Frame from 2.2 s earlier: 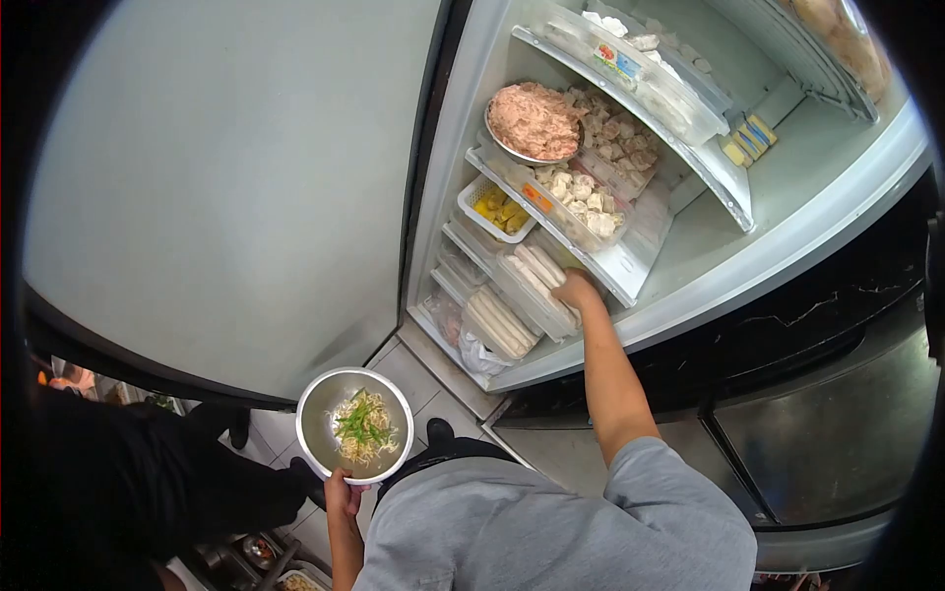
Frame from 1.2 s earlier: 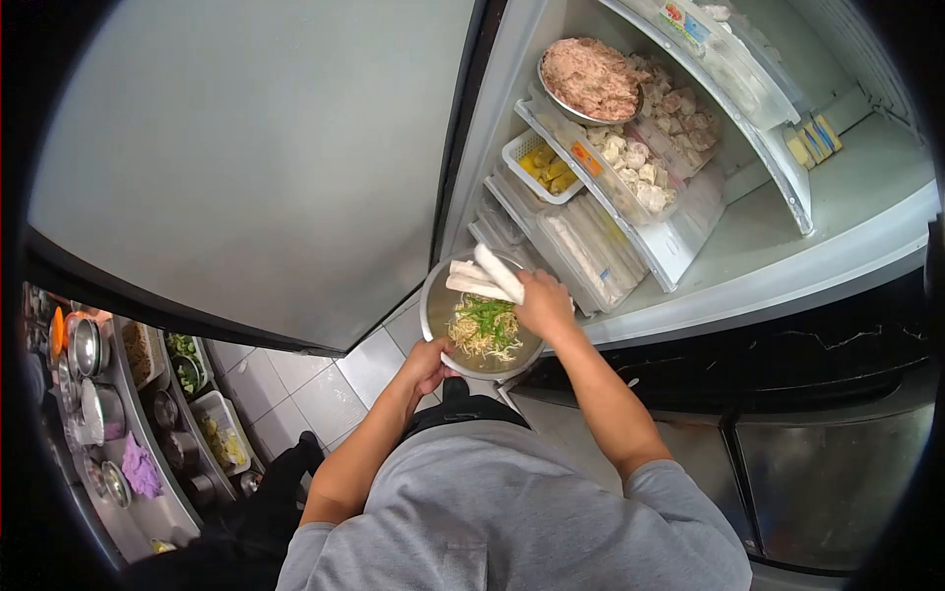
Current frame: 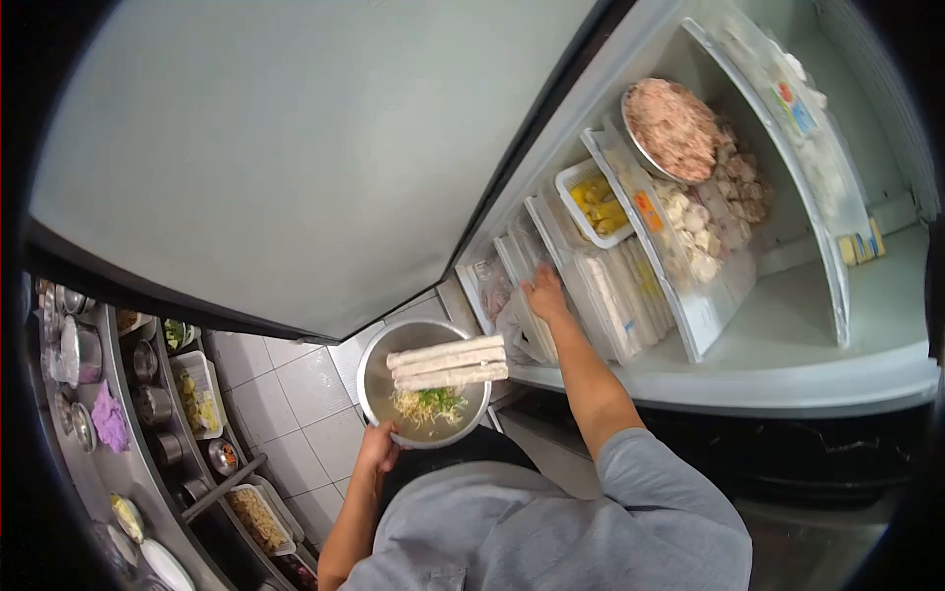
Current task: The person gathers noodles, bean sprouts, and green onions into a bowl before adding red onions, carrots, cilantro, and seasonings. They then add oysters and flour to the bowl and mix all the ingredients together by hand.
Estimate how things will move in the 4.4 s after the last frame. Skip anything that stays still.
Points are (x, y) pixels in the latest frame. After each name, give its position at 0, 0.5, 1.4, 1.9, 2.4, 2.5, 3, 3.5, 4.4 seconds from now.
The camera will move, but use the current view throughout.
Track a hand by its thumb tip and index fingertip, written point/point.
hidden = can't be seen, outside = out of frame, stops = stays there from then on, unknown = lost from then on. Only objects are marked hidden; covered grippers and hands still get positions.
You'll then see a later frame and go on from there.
steel mixing bowl with bean sprouts: (424, 384) (388, 388) (386, 384) (386, 389) (386, 388) (385, 388) (383, 386) (382, 390) (381, 394)
bunch of long white rolls: (447, 363) (406, 372) (401, 369) (401, 374) stops
left hand: (393, 424)/(400, 422) (373, 429)/(372, 418) (373, 421)/(371, 407) (371, 425)/(371, 414) (371, 425)/(370, 413) (370, 426)/(370, 413) (368, 424)/(368, 414) (369, 427)/(370, 417) (370, 434)/(369, 422)

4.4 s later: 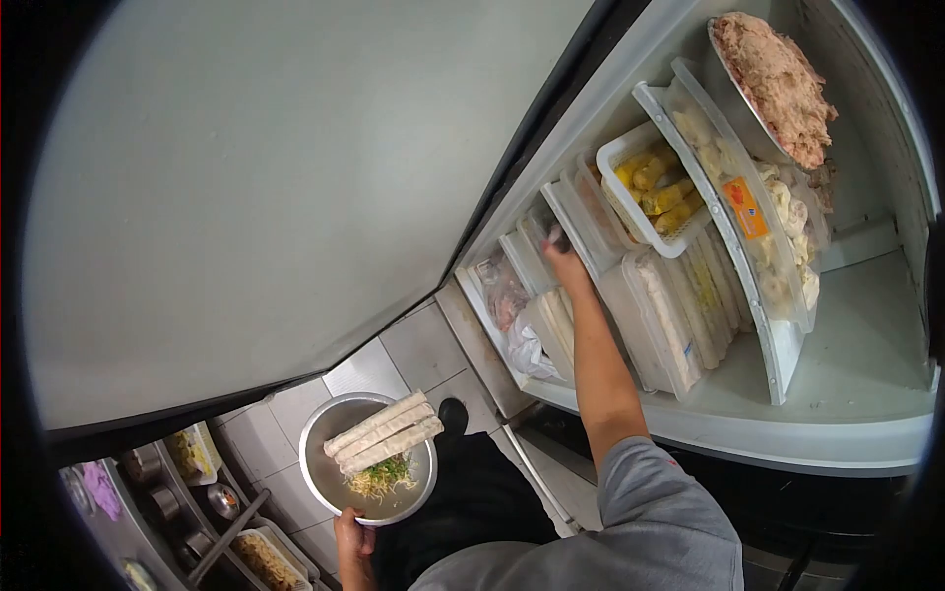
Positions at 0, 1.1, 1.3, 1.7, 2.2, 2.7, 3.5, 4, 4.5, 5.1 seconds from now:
steel mixing bowl with bean sprouts: (368, 458) (367, 464) (365, 468) (345, 492) (290, 523) (266, 514) (182, 398) (136, 271) (168, 99) (189, 37)
bunch of long white rolls: (384, 433) (379, 438) (378, 441) (350, 461) (280, 495) (267, 489) (190, 368) (145, 237) (179, 83) (195, 30)
handful of small dark food pieces: (558, 238) (550, 246) (549, 247) (441, 384) (152, 432) (163, 433) (601, 564) (353, 228) (331, 78) outside
steel refrigerator door: (258, 199) (258, 199) (258, 199) (258, 199) (258, 199) outside (742, 356) (640, 156) (640, 156) hidden
left hand: (358, 511)/(358, 492) (364, 518)/(363, 500) (363, 520)/(362, 502) (351, 544)/(351, 527) (311, 567)/(312, 552) (272, 557)/(274, 540) (185, 462)/(199, 446) (123, 319)/(137, 308) (150, 121)/(159, 121) (179, 44)/(184, 48)
right hand: (542, 246)/(557, 226) (543, 232)/(560, 212) (533, 259)/(542, 233) (473, 353)/(426, 355) (177, 444)/(163, 410) (161, 425)/(168, 409) (625, 550)/(630, 550) (328, 222)/(353, 232) (304, 74)/(320, 85) outside

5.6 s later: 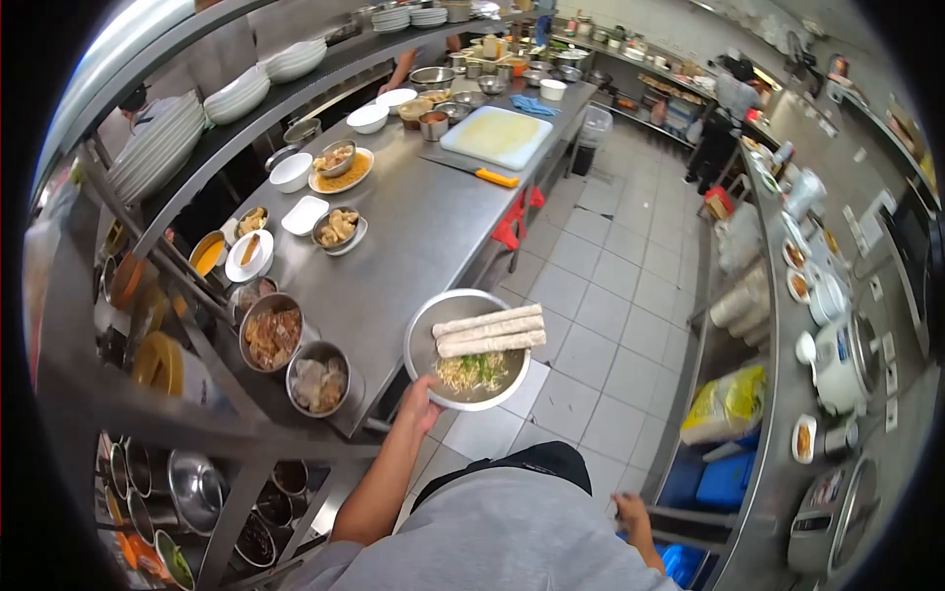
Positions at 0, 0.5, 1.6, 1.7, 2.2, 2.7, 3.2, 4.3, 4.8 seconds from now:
steel mixing bowl with bean sprouts: (467, 350) (464, 201) (459, 166) (464, 155) (500, 117) (505, 103) (514, 110) (543, 106) (579, 116)
bunch of long white rolls: (490, 331) (475, 187) (466, 157) (470, 146) (499, 112) (513, 77) (472, 57) hidden hidden
handful of small dark food pieces: (619, 513) (640, 287) (503, 127) stops
small metal utensil: hidden hidden hidden hidden hidden hidden hidden (556, 100) (601, 130)
left hand: (434, 380)/(445, 373) (438, 209)/(443, 217) (448, 176)/(438, 177) (458, 168)/(447, 169) (501, 126)/(485, 127) (500, 111)/(486, 113) (526, 115)/(510, 120) (550, 113)/(535, 112) (588, 122)/(576, 123)
right hand: (613, 495)/(618, 499) (630, 280)/(637, 287) (502, 98)/(493, 95) (507, 100)/(490, 92) (520, 105)/(498, 97) (537, 84)/(524, 88) (489, 64)/(483, 56) (558, 103)/(549, 98) (609, 133)/(603, 133)

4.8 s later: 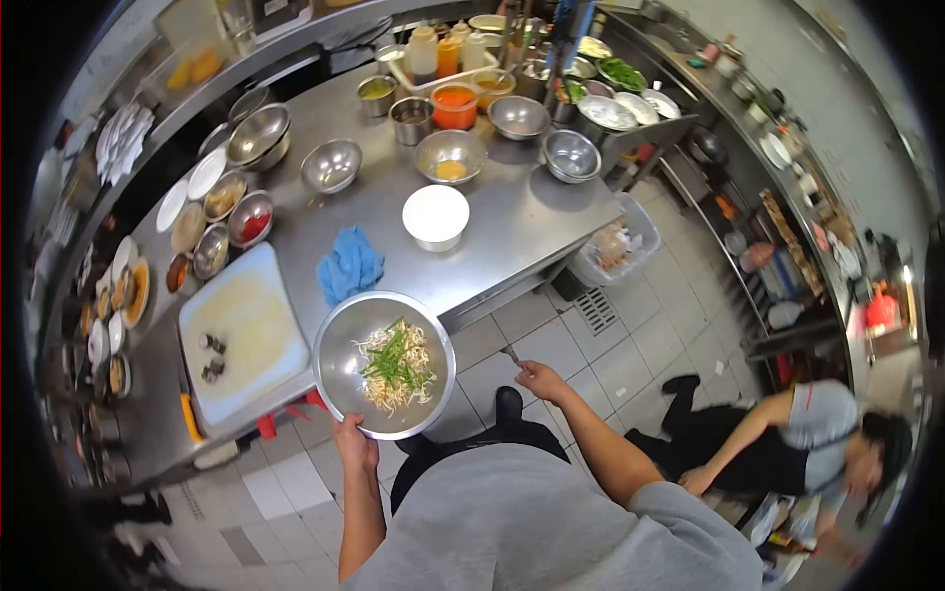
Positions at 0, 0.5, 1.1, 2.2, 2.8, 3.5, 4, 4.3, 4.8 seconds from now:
steel mixing bowl with bean sprouts: (384, 365) (418, 448) (423, 433) (585, 254) (635, 216) (652, 210) (659, 208) (666, 208) (707, 209)
white egg: hidden hidden hidden (640, 107) (649, 170) (662, 187) (684, 161) (719, 144) hidden
left hand: (359, 414)/(348, 393) (415, 492)/(401, 481) (423, 472)/(411, 465) (560, 299)/(537, 281) (616, 241)/(594, 229) (625, 223)/(619, 219) (629, 222)/(622, 209) (636, 222)/(626, 209) (695, 229)/(677, 215)
right hand: (515, 379)/(517, 363) (434, 311)/(433, 296) (420, 296)/(421, 282) (634, 110)/(637, 96) (646, 182)/(637, 165) (658, 192)/(657, 174) (676, 162)/(676, 150) (716, 133)/(710, 134) (707, 190)/(704, 189)

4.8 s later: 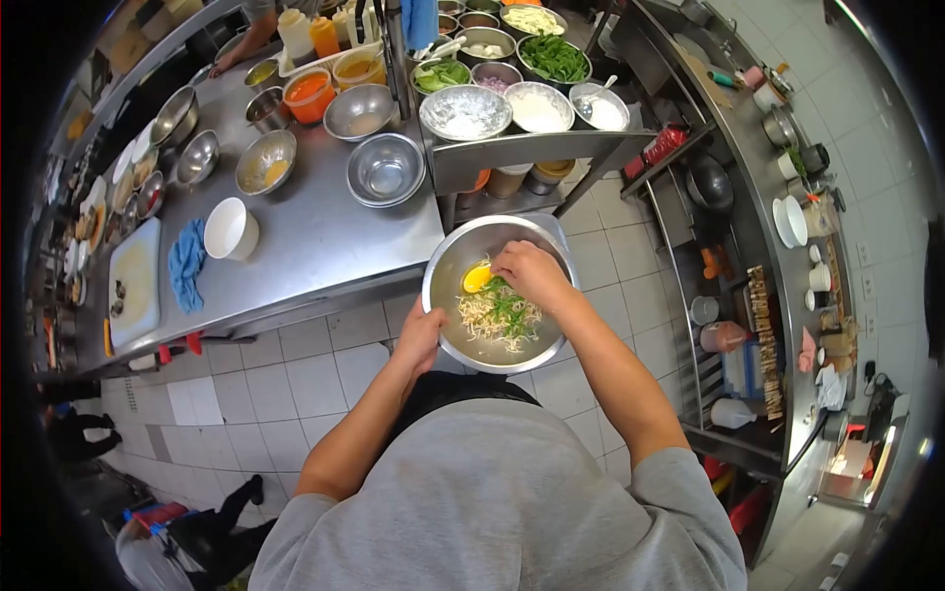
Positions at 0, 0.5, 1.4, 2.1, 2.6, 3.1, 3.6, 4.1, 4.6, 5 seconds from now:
steel mixing bowl with bean sprouts: (499, 294) (527, 295) (515, 300) (552, 245) (672, 203) (686, 143) (663, 65) (559, 66) (605, 110) (597, 110)
left hand: (446, 319)/(445, 288) (473, 314)/(477, 284) (458, 310)/(468, 282) (499, 271)/(494, 245) (654, 238)/(638, 217) (674, 169)/(660, 152) (660, 88)/(637, 76) (609, 91)/(586, 97) (656, 127)/(644, 141) (644, 136)/(630, 146)
right hand: (504, 271)/(500, 267) (529, 279)/(525, 275) (556, 271)/(557, 268) (617, 338)/(620, 333) (721, 308)/(720, 304) (706, 138)/(695, 131) (676, 43)/(673, 39) outside (491, 92)/(485, 97) (503, 74)/(492, 76)

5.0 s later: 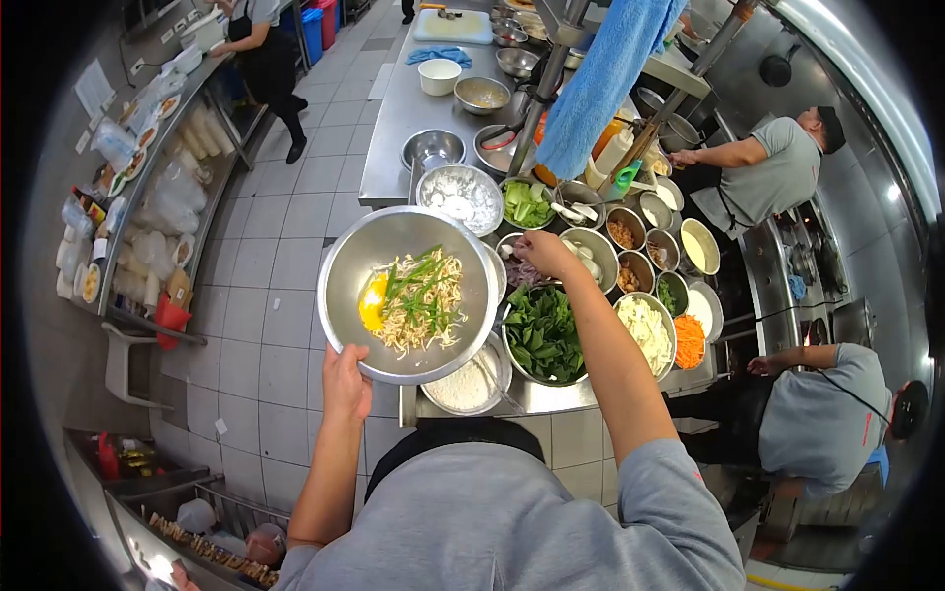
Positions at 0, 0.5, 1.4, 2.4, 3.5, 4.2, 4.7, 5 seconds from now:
steel mixing bowl with bean sprouts: (408, 294) (439, 265) (501, 275) (586, 293) (550, 313) (597, 322) (584, 290) (596, 291)
handful of sliced red onion: (518, 251) (490, 239) (500, 273) (595, 284) (545, 312) (583, 315) (588, 280) (595, 281)
handful of shredded carrot: (687, 341) (687, 341) (687, 341) (695, 337) (590, 285) (608, 306) (584, 290) (595, 292)
left hand: (361, 349)/(354, 324) (389, 307)/(384, 281) (446, 308)/(446, 278) (536, 322)/(531, 290) (491, 333)/(495, 302) (543, 332)/(552, 301) (535, 314)/(534, 286) (555, 326)/(545, 293)
right hand: (519, 253)/(520, 246) (484, 236)/(474, 227) (530, 267)/(519, 256) (704, 335)/(704, 330) (602, 295)/(598, 283) (613, 346)/(605, 335) (687, 305)/(684, 291) (661, 298)/(657, 283)

